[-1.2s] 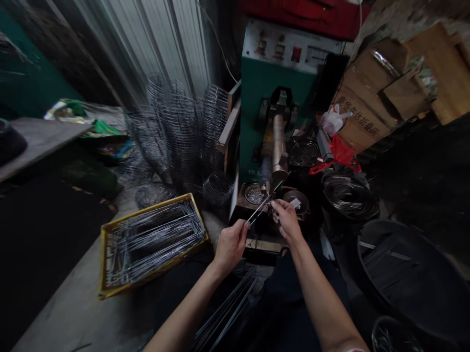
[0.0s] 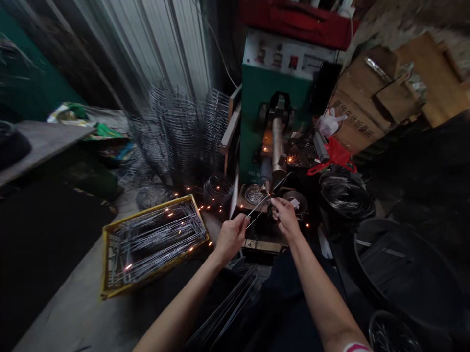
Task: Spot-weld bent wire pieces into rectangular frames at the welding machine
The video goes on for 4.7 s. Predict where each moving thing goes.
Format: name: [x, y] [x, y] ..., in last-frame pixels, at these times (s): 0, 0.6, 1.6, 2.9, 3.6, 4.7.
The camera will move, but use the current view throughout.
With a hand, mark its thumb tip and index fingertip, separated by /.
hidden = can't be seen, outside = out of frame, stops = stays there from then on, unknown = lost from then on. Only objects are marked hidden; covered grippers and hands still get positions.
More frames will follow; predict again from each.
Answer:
rectangular wire frame: [266, 200] [275, 190] [274, 196] [209, 332] hidden hidden
left hand: [249, 217]/[248, 227] [255, 211]/[253, 221] [254, 212]/[252, 220] outside [108, 273]/[110, 274] [135, 263]/[134, 264]
right hand: [271, 198]/[271, 202] [278, 193]/[280, 201] [290, 212]/[289, 218] [299, 257]/[301, 254] unknown

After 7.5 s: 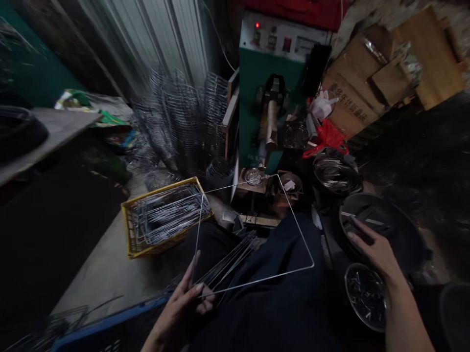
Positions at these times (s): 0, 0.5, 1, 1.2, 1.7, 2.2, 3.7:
rectangular wire frame: [251, 233] [255, 233] [265, 228] [268, 225] [274, 220] [273, 217] [258, 147]
straight metal rod: hidden [274, 213] [259, 216] [264, 217] [271, 217] [271, 214] [257, 145]
left hand: [206, 283]/[198, 258] [210, 278]/[200, 254] [222, 269]/[212, 246] [224, 267]/[213, 243] [231, 259]/[219, 237] [231, 255]/[220, 232] [233, 169]/[224, 157]
right hand: [351, 234]/[354, 220] [285, 272]/[276, 244] [267, 280]/[258, 249] [274, 278]/[263, 247] [279, 272]/[268, 243] [278, 266]/[268, 239] [270, 169]/[273, 157]

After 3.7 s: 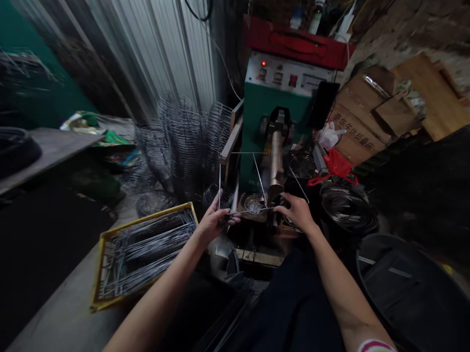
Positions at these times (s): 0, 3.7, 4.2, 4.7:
rectangular wire frame: [261, 183] [269, 248] [267, 245] [260, 229]
left hand: [231, 211]/[222, 192] [249, 263]/[251, 268] [245, 260]/[247, 267] [239, 248]/[240, 256]

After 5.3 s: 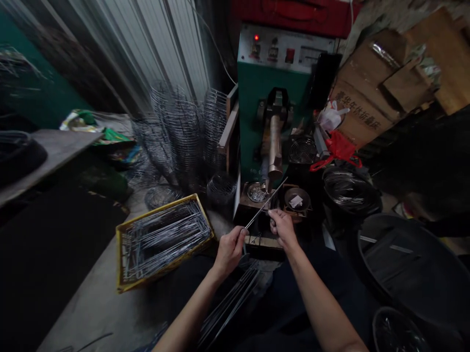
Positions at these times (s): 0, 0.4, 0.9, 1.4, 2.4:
rectangular wire frame: [264, 206] [266, 204] [268, 199] [266, 197] [269, 195]
left hand: [246, 230]/[248, 236] [246, 230]/[249, 236] [249, 227]/[253, 231] [248, 223]/[252, 227] [249, 218]/[252, 225]
right hand: [269, 210]/[270, 216] [269, 207]/[269, 212] [272, 203]/[274, 208] [270, 199]/[271, 205] [271, 198]/[274, 204]

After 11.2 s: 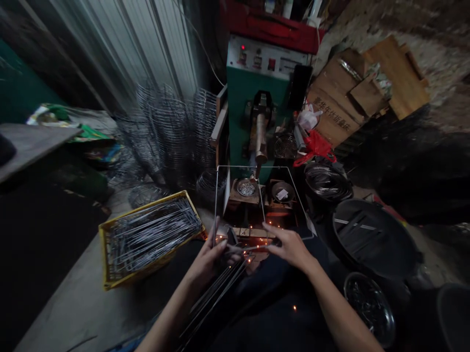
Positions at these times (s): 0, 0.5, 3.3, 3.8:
rectangular wire frame: [261, 205] [253, 163] [271, 212] hidden
straight metal rod: [262, 204] [253, 160] hidden hidden
left hand: [229, 245]/[215, 224] [228, 184]/[220, 176] [249, 222]/[248, 224] unknown
right hand: [269, 248]/[263, 224] [260, 189]/[261, 172] [352, 297]/[353, 297] [370, 306]/[370, 300]

